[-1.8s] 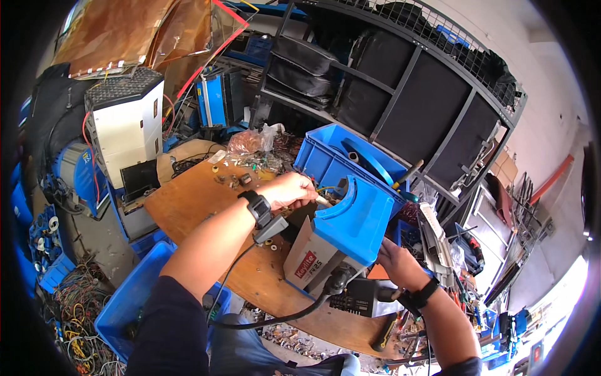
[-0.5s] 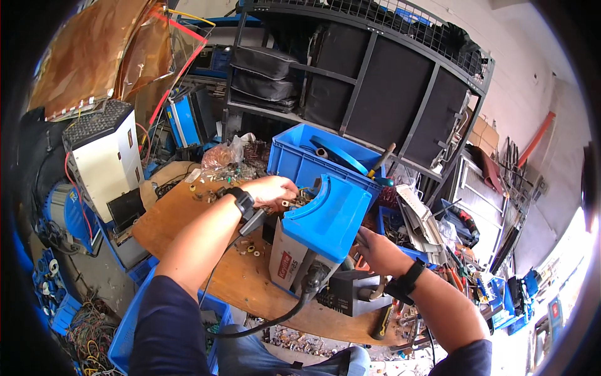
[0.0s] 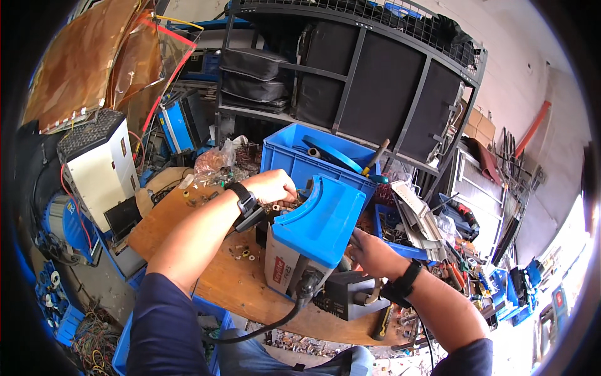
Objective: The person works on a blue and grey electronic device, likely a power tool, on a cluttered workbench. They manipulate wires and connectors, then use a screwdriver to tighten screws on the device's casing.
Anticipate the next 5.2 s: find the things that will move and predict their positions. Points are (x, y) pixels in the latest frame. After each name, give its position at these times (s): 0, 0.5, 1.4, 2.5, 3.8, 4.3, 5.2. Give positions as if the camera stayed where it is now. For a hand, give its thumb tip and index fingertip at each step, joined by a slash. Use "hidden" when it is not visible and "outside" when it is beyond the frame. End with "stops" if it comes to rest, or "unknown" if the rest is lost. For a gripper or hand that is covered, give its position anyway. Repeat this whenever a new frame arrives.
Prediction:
blue and grey device casing: (311, 231) (322, 230) (301, 227) (324, 239) (330, 245) (324, 256) (311, 252)
grey transformer with thick cream cables: (349, 295) (351, 295) (368, 290) (355, 315) (363, 313) (348, 297) (340, 305)
left hand: (291, 200)/(293, 200) (321, 217)/(330, 191) (303, 205)/(305, 181) (297, 236)/(330, 213) (291, 263)/(303, 222) (331, 338)/(316, 297) (279, 278)/(275, 265)
right hand: (353, 249)/(347, 237) (348, 252)/(344, 238) (372, 245)/(373, 246) (392, 234)/(390, 236) (390, 247)/(380, 246) (377, 210)/(369, 219) (406, 236)/(394, 240)

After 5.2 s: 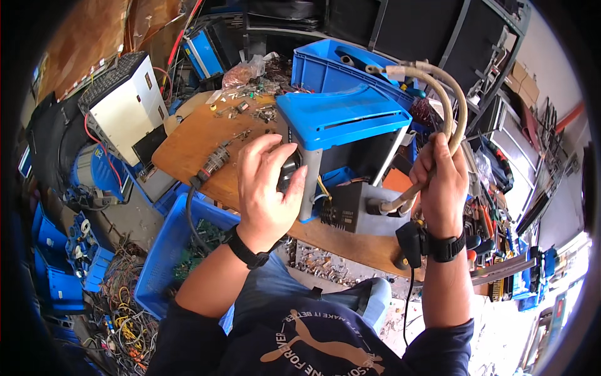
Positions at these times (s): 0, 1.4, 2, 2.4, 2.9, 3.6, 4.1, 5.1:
blue and grey device casing: (336, 141) (345, 127) stops
grey transformer with thick cream cables: (364, 209) (375, 212) (374, 213) (371, 208) (365, 189) (358, 158) stops
left hand: (297, 166)/(292, 147) (356, 238)/(359, 175) (347, 237)/(356, 172) (345, 228)/(355, 173) (358, 213)/(342, 167) (363, 183)/(334, 144) (366, 181)/(347, 145) (357, 170)/(350, 142)
right hand: (443, 135)/(430, 139) (425, 142)/(411, 141) (399, 235)/(400, 220) (388, 230)/(397, 217) (398, 192)/(395, 191) (392, 146)/(382, 156) (386, 141)/(377, 148) (383, 126)/(390, 117)

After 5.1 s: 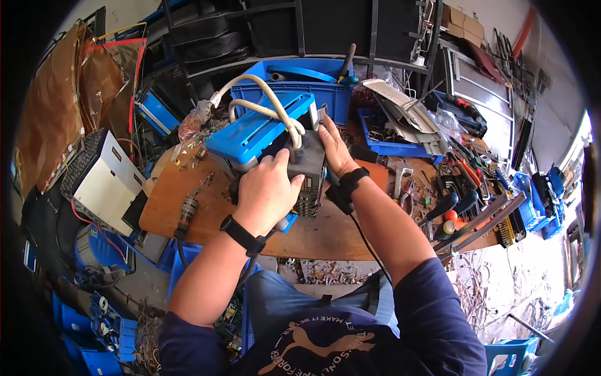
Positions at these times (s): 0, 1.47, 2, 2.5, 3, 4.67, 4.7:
grey transformer with thick cream cables: (302, 164) (310, 157) (314, 161) (314, 159) (314, 165) (312, 173) (312, 172)
green-handled screwdriver: hidden (333, 170) (333, 170) (333, 170) (324, 164) (349, 234) (349, 232)
left hand: (299, 178)/(285, 155) (315, 191)/(322, 167) (320, 201)/(331, 178) (306, 188)/(320, 167) (309, 182)/(322, 165) (326, 154)/(326, 141) (327, 156)/(327, 142)
right hand: (319, 126)/(326, 114) (376, 245)/(383, 228) (379, 288)/(380, 270) (312, 215)/(321, 189) (332, 176)/(332, 177) (359, 258)/(359, 250) (357, 257)/(357, 249)

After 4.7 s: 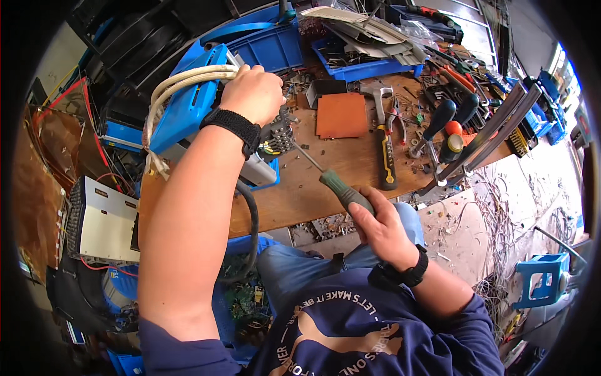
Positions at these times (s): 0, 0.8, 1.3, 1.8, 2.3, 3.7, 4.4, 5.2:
grey transformer with thick cream cables: (272, 127) (276, 128) (278, 127) (275, 127) (274, 123) (282, 124) stops
green-handled screwdriver: (333, 181) (338, 171) (339, 165) (343, 171) (320, 178) (321, 171) (313, 173) (314, 170)
left hand: (281, 102)/(277, 88) (282, 102)/(277, 88) (282, 101)/(278, 88) (280, 103)/(278, 89) (281, 100)/(276, 87) (285, 97)/(278, 89) stops
right hand: (352, 208)/(352, 198) (357, 196)/(358, 184) (358, 180)/(356, 181) (364, 191)/(357, 190) (336, 201)/(337, 190) (338, 193)/(334, 190) (335, 183)/(313, 190) (319, 189)/(330, 176)

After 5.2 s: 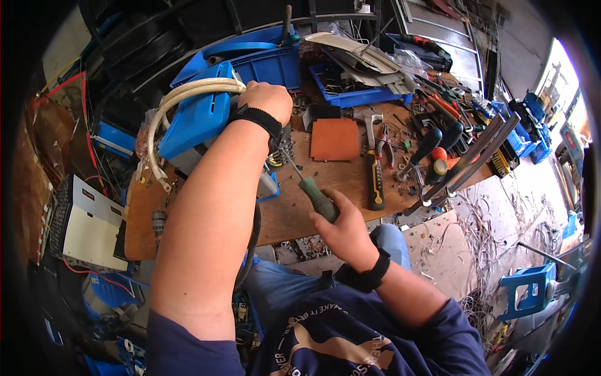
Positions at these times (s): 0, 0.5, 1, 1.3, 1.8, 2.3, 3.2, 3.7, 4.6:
grey transformer with thick cream cables: (282, 144) (280, 142) (277, 141) (276, 141) (273, 138) (273, 137) (275, 139) (276, 140) (294, 122)
green-handled screwdriver: (311, 189) (312, 184) (315, 178) (316, 179) (318, 182) (319, 188) (308, 185) (326, 185) (318, 148)
right hand: (315, 207)/(325, 196) (322, 209)/(329, 189) (332, 204)/(338, 181) (341, 192)/(339, 181) (330, 210)/(334, 186) (332, 215)/(338, 191) (320, 205)/(318, 189) (341, 208)/(343, 189) (329, 166)/(331, 155)

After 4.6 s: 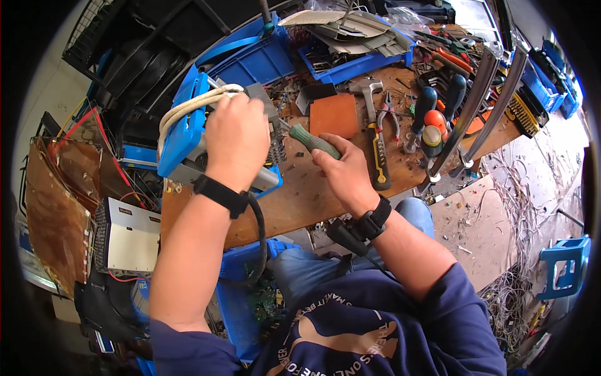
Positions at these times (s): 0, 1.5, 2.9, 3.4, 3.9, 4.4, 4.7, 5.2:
grey transformer with thick cream cables: (265, 118) (262, 143) (250, 134) (252, 132) (253, 134) (263, 138) hidden hidden
green-handled screwdriver: (302, 135) (322, 173) (305, 178) (306, 175) (306, 175) (306, 181) hidden hidden
left hand: (261, 118)/(257, 116) (255, 142)/(269, 110) (252, 121)/(247, 99) (254, 121)/(248, 99) (254, 122)/(248, 99) (256, 115)/(249, 109) (271, 94)/(267, 92) (275, 97)/(269, 87)
right hand: (316, 152)/(320, 139) (334, 185)/(325, 184) (315, 200)/(317, 180) (318, 196)/(317, 179) (318, 197)/(317, 180) (319, 199)/(321, 171) (340, 192)/(340, 169) (342, 193)/(339, 176)

